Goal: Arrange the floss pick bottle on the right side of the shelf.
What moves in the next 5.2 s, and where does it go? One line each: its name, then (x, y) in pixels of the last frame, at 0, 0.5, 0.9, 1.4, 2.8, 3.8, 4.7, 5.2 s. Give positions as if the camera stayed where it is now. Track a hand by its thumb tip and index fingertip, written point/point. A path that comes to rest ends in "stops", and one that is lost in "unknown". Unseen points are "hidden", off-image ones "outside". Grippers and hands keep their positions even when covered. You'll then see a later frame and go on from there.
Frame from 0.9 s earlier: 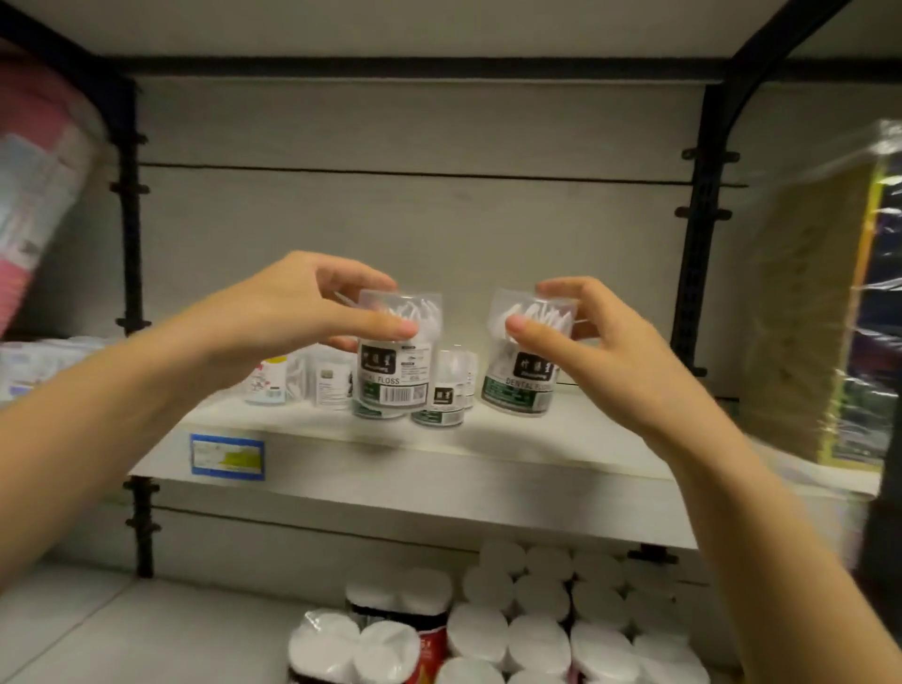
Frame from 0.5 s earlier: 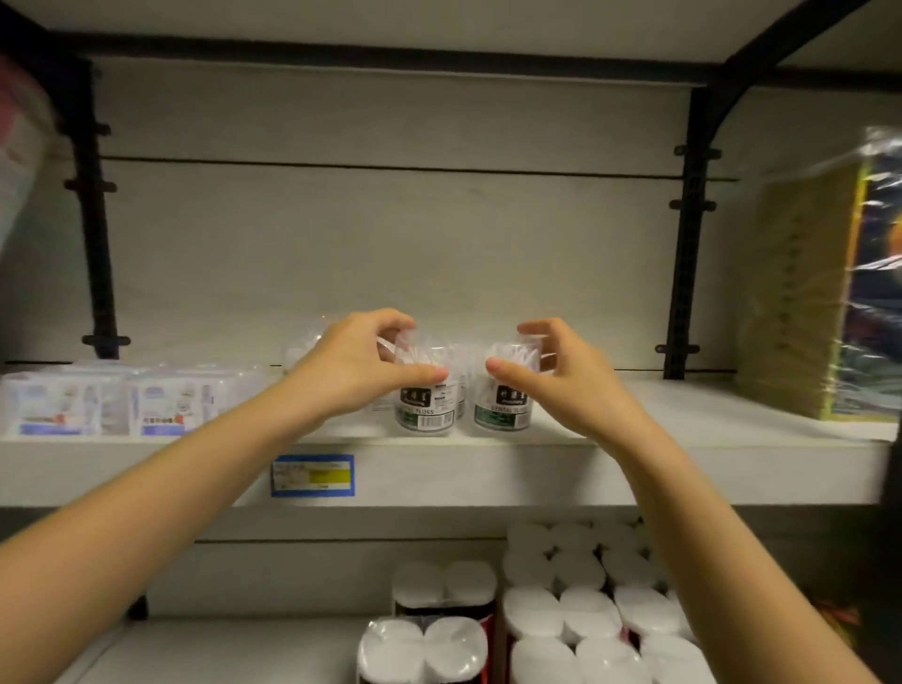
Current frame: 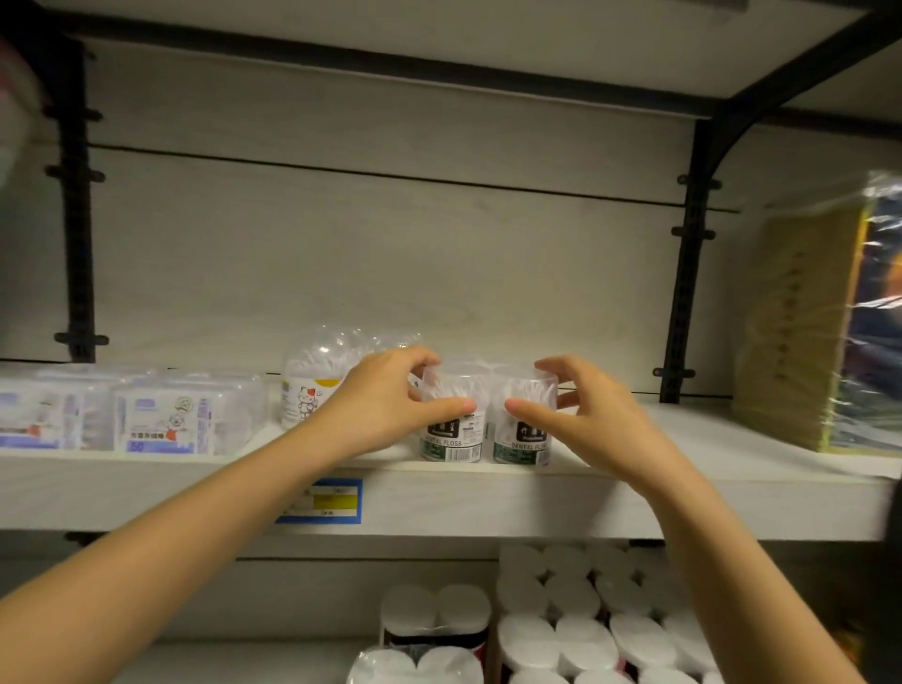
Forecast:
domed floss pick bottle with white cat label: (316, 384) (316, 384) (311, 383) (309, 385) (298, 403) stops
domed floss pick bottle with green cartoon label: (392, 390) (392, 390) (387, 385) (388, 389) (384, 412) stops
left hand: (482, 399)/(451, 349) (307, 318)/(314, 316) (322, 353)/(331, 335) (324, 354)/(326, 335) (344, 339)/(352, 327) (319, 348)/(336, 336) (478, 359)/(470, 362) (322, 252)/(327, 265)
right hand: (503, 399)/(529, 354) (386, 324)/(383, 312) (366, 360)/(373, 333) (350, 360)/(377, 338) (386, 347)/(388, 330) (392, 351)/(376, 339) (505, 353)/(488, 349) (504, 307)/(484, 303)

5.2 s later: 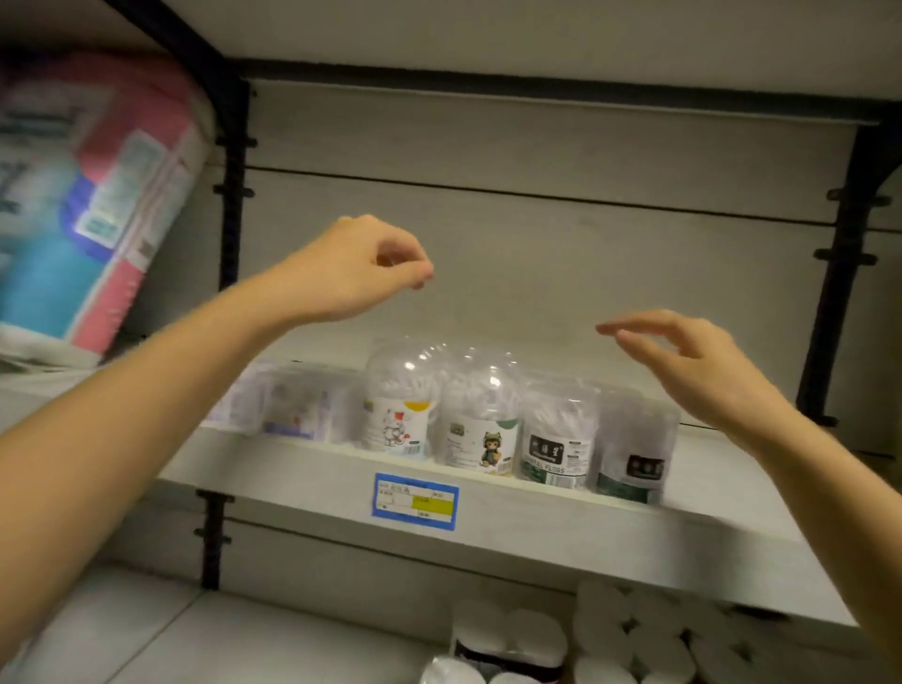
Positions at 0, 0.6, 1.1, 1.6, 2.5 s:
left hand: (436, 265)/(437, 277) (207, 310)/(236, 316) (222, 311)/(242, 351) (235, 318)/(250, 349) (213, 310)/(233, 350)
right hand: (611, 329)/(588, 323) (263, 397)/(302, 323) (273, 422)/(314, 385) (243, 388)/(302, 332) (660, 373)/(618, 413)

